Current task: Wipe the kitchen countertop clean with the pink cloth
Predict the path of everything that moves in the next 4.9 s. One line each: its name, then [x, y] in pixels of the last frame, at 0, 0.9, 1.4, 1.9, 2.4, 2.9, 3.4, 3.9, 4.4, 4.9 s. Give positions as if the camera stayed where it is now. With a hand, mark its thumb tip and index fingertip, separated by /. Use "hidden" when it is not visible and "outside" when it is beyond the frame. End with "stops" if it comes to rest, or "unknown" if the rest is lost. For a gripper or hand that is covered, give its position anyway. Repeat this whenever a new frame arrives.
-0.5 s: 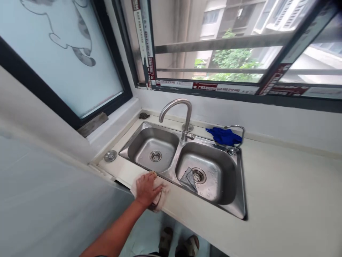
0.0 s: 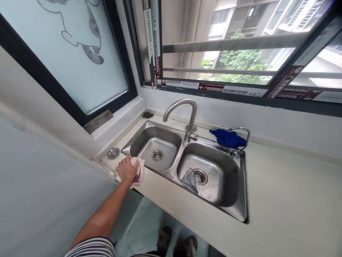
pink cloth: [133, 171] [234, 238] [282, 252] [288, 251] outside outside outside outside outside outside
left hand: [137, 162]/[130, 159] [259, 253]/[252, 227] outside [222, 227]/[237, 222] [226, 229]/[241, 231] [224, 231]/[242, 234] [223, 231]/[241, 234] [223, 231]/[241, 235] [226, 231]/[244, 234] [227, 231]/[246, 236]

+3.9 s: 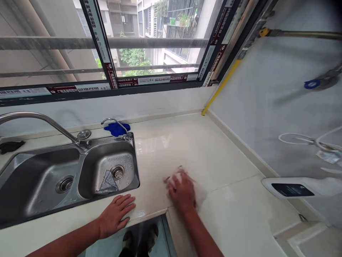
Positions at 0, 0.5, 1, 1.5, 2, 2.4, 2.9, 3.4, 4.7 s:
pink cloth: [185, 188] [173, 184] [226, 194] [179, 193] [210, 158] [159, 144] [149, 186] [180, 156] [211, 198]
right hand: [171, 185]/[172, 177] [170, 190]/[171, 178] [214, 189]/[221, 184] [185, 205]/[180, 193] [200, 151]/[205, 148] [151, 146]/[150, 140] [145, 199]/[136, 191] [173, 156]/[175, 148] [202, 200]/[206, 192]

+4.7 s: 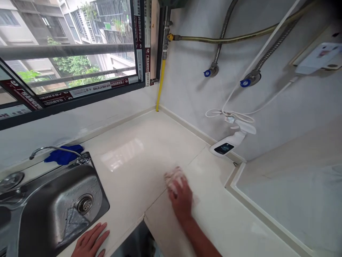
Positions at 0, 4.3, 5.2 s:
pink cloth: [179, 186] [203, 223] outside
left hand: [104, 250]/[110, 234] [138, 210]/[138, 200] [140, 208]/[141, 199]
right hand: [173, 191]/[174, 183] [200, 242]/[202, 227] outside

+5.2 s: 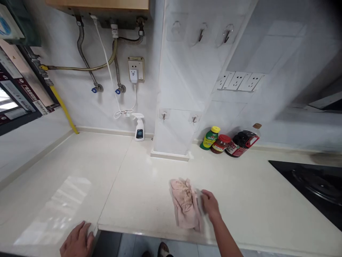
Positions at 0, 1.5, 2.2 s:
pink cloth: [186, 203] [212, 217] [123, 194]
left hand: [88, 233]/[89, 226] [115, 213]/[114, 205] [111, 215]/[107, 201]
right hand: [202, 192]/[200, 192] [200, 215]/[203, 205] [115, 204]/[112, 192]

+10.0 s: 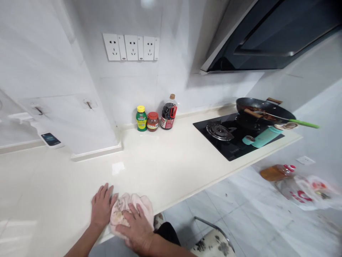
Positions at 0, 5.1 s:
pink cloth: [132, 216] [167, 147]
right hand: [123, 243]/[118, 227] [165, 154]/[159, 149]

